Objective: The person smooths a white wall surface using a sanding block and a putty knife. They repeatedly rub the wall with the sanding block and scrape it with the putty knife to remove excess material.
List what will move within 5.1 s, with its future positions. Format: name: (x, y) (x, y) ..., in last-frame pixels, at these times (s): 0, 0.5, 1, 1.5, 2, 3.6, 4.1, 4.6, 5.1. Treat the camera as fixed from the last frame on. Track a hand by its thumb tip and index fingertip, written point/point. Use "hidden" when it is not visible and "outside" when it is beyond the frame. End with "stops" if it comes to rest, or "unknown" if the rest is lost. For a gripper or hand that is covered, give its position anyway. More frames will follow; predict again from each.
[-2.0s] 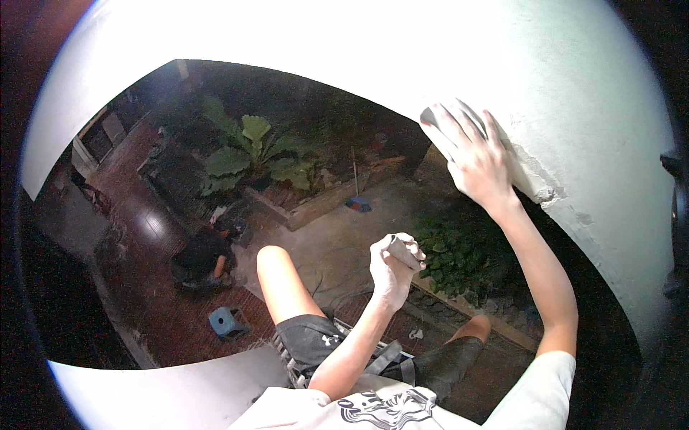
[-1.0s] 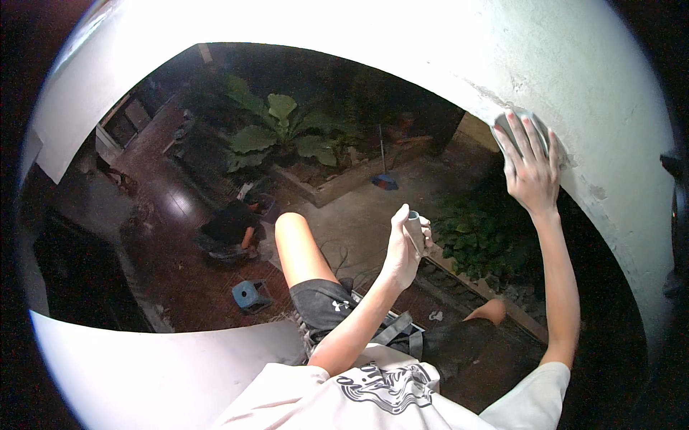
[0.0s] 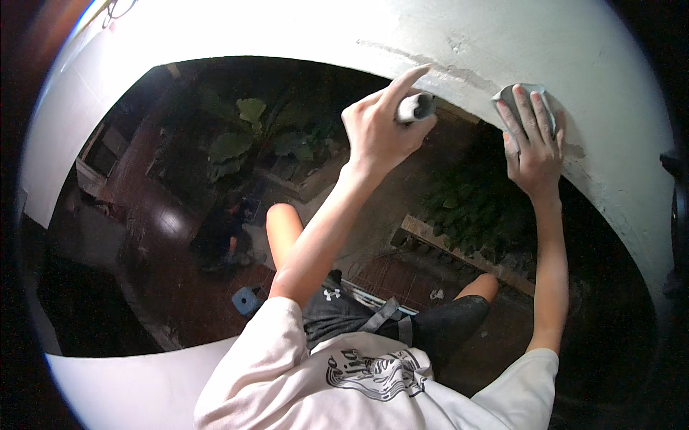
folded gray sandpaper sheet: (524, 107) (454, 74) (433, 69) (434, 71) (468, 90) (591, 207) (607, 190) (607, 183) (569, 168)
rolled gray sandpaper tube: (415, 107) (397, 119) (403, 131) (387, 132) (394, 134) (458, 159) (480, 134) (496, 143) (533, 195)
left hand: (430, 113)/(425, 73) (401, 126)/(399, 70) (412, 134)/(397, 80) (397, 132)/(372, 82) (402, 137)/(388, 86) (472, 157)/(473, 129) (491, 136)/(482, 93) (507, 138)/(489, 98) (541, 186)/(548, 147)
right hand: (512, 132)/(498, 106) (455, 107)/(425, 78) (437, 106)/(409, 81) (443, 107)/(412, 84) (464, 123)/(439, 91) (567, 195)/(591, 191) (586, 181)/(607, 176) (592, 188)/(611, 174) (552, 174)/(561, 157)

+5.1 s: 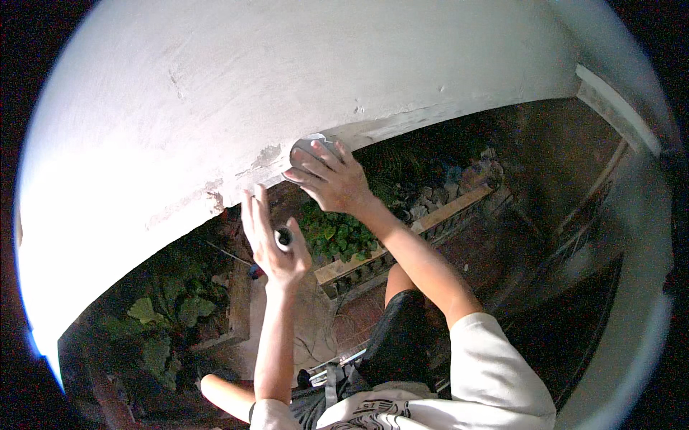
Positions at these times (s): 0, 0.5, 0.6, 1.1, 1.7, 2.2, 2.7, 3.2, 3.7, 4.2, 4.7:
folded gray sandpaper sheet: (315, 154) (321, 127) (250, 154) (278, 279) (287, 292) (308, 289) (282, 199) (254, 190) (308, 169) (351, 148) (257, 210)
rolled gray sandpaper tube: (283, 239) (256, 256) (271, 252) (224, 292) (279, 265) (321, 255) (365, 238) (367, 240) (364, 252) (345, 258) (340, 266)
left hand: (287, 218)/(249, 191) (262, 228)/(230, 203) (275, 226)/(244, 201) (232, 281)/(209, 273) (285, 294)/(276, 281) (284, 302)/(299, 286) (289, 230)/(299, 189) (249, 207)/(279, 166) (297, 190)/(330, 152) (338, 165)/(370, 135) (252, 221)/(280, 185)
right hand: (309, 177)/(296, 159) (284, 160)/(295, 124) (241, 205)/(236, 164) (281, 284)/(276, 279) (289, 286)/(284, 277) (311, 286)/(311, 266) (342, 254)/(340, 240) (358, 240)/(347, 240) (367, 247)/(347, 252) (349, 250)/(330, 255) (334, 261)/(320, 262)

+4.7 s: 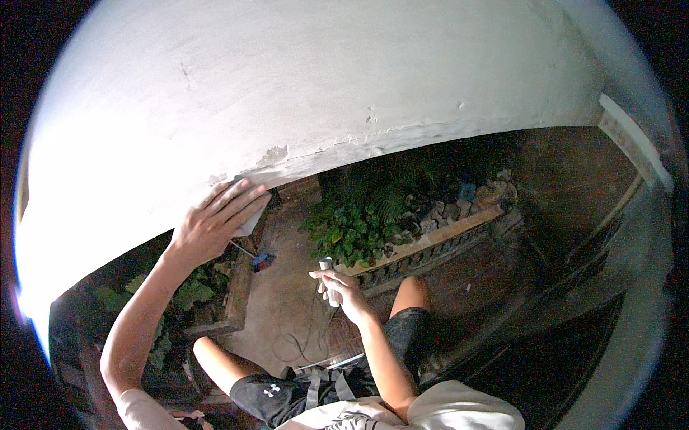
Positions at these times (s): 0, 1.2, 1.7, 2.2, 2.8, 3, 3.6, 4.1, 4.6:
folded gray sandpaper sheet: (243, 213) (170, 174) (195, 173) (119, 196) (116, 172) (86, 198) (67, 224) (43, 209) (48, 134)
rolled gray sandpaper tube: (329, 281) (336, 282) (334, 286) (333, 283) (304, 297) (308, 303) (300, 308) stops
left hand: (239, 223)/(270, 190) (184, 189)/(183, 150) (197, 189)/(208, 154) (126, 195)/(111, 186) (136, 175)/(110, 156) (100, 202)/(85, 197) (64, 217)/(57, 224) (46, 206)/(43, 207) unknown
right hand: (324, 275)/(310, 273) (329, 279)/(318, 274) (324, 281)/(316, 277) (319, 281)/(315, 275) (295, 299)/(287, 294) (297, 304)/(293, 300) (290, 312)/(286, 310) stops

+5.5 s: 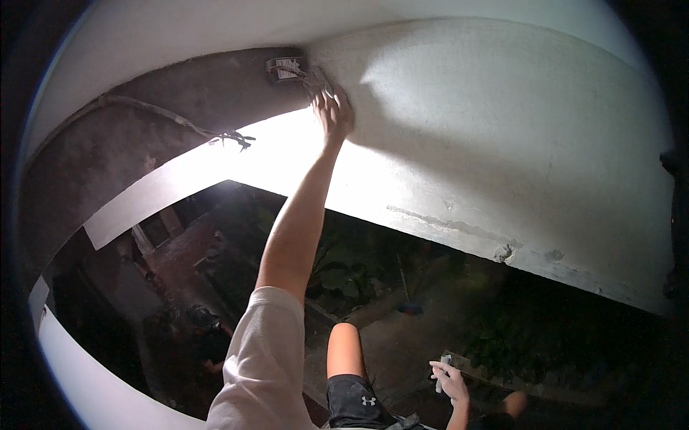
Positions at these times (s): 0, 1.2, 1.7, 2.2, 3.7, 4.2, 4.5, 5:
folded gray sandpaper sheet: (320, 84) (412, 358) (457, 358) (466, 357) (399, 143) (468, 79) (467, 89) (512, 85)
rolled gray sandpaper tube: (442, 372) (432, 354) (440, 372) (442, 374) (402, 362) (398, 352) (396, 354) (396, 360)
left hand: (339, 89)/(319, 80) (419, 353)/(414, 346) (444, 357)/(453, 353) (451, 356)/(458, 346) (407, 344)/(416, 340) (408, 343)/(413, 339) (406, 345)/(409, 341) (407, 351)/(410, 348)
right hand: (434, 369)/(431, 364) (424, 359)/(439, 340) (430, 376)/(443, 363) (468, 354)/(468, 348) (414, 161)/(393, 144) (457, 117)/(443, 90) (466, 125)/(448, 101) (494, 121)/(485, 91)

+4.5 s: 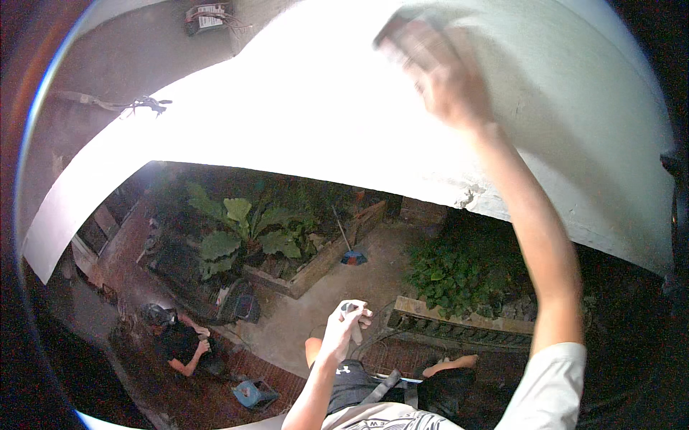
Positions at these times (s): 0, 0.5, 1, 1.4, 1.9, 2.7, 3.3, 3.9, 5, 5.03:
folded gray sandpaper sheet: (411, 34) (465, 33) (445, 80) (442, 83) (437, 89) (382, 82) (390, 112) (386, 149) (366, 179) (367, 174)
rolled gray sandpaper tube: (352, 320) (353, 325) hidden hidden hidden (310, 81) (323, 98) (342, 105) (366, 121) (368, 118)
left hand: (360, 309)/(363, 304) (362, 314)/(365, 311) (298, 292)/(304, 289) (390, 293)/(380, 271) (389, 275)/(399, 257) (313, 74)/(307, 59) (333, 98)/(319, 75) (355, 100)/(351, 88) (362, 123)/(391, 119) (367, 122)/(391, 120)
right hand: (407, 72)/(387, 46) (440, 69)/(432, 37) (433, 114)/(421, 82) (433, 115)/(423, 82) (428, 114)/(421, 78) (404, 96)/(383, 69) (401, 147)/(387, 131) (402, 175)/(387, 163) (395, 201)/(350, 178) (391, 190)/(354, 171)

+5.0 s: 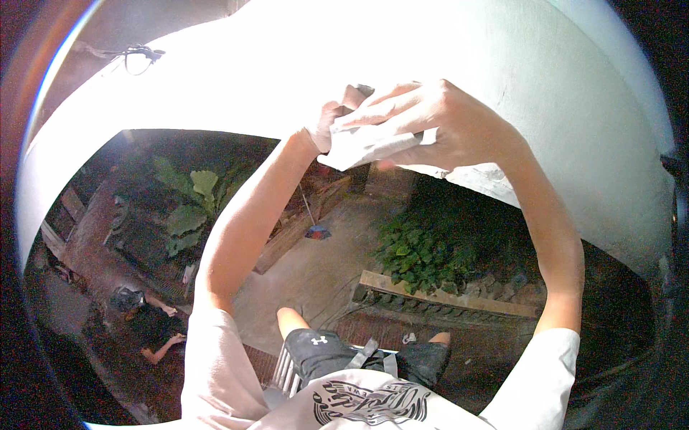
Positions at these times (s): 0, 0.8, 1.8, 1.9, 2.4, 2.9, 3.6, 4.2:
folded gray sandpaper sheet: (371, 145) (359, 31) (349, 38) (341, 38) (325, 62) (307, 65) (306, 29) hidden
rolled gray sandpaper tube: (362, 92) (354, 134) (381, 155) (382, 158) (380, 153) (376, 152) (377, 151) (380, 156)
left hand: (362, 96)/(383, 97) (366, 127)/(376, 88) (377, 159)/(407, 136) (377, 159)/(407, 137) (381, 160)/(409, 134) (373, 152)/(397, 130) (374, 156)/(394, 130) (362, 157)/(376, 143)
right hand: (392, 163)/(360, 140) (361, 58)/(337, 30) (362, 58)/(327, 33) (352, 59)/(320, 37) (343, 70)/(343, 65) (332, 78)/(341, 77) (313, 51)/(297, 42) (248, 63)/(234, 42)

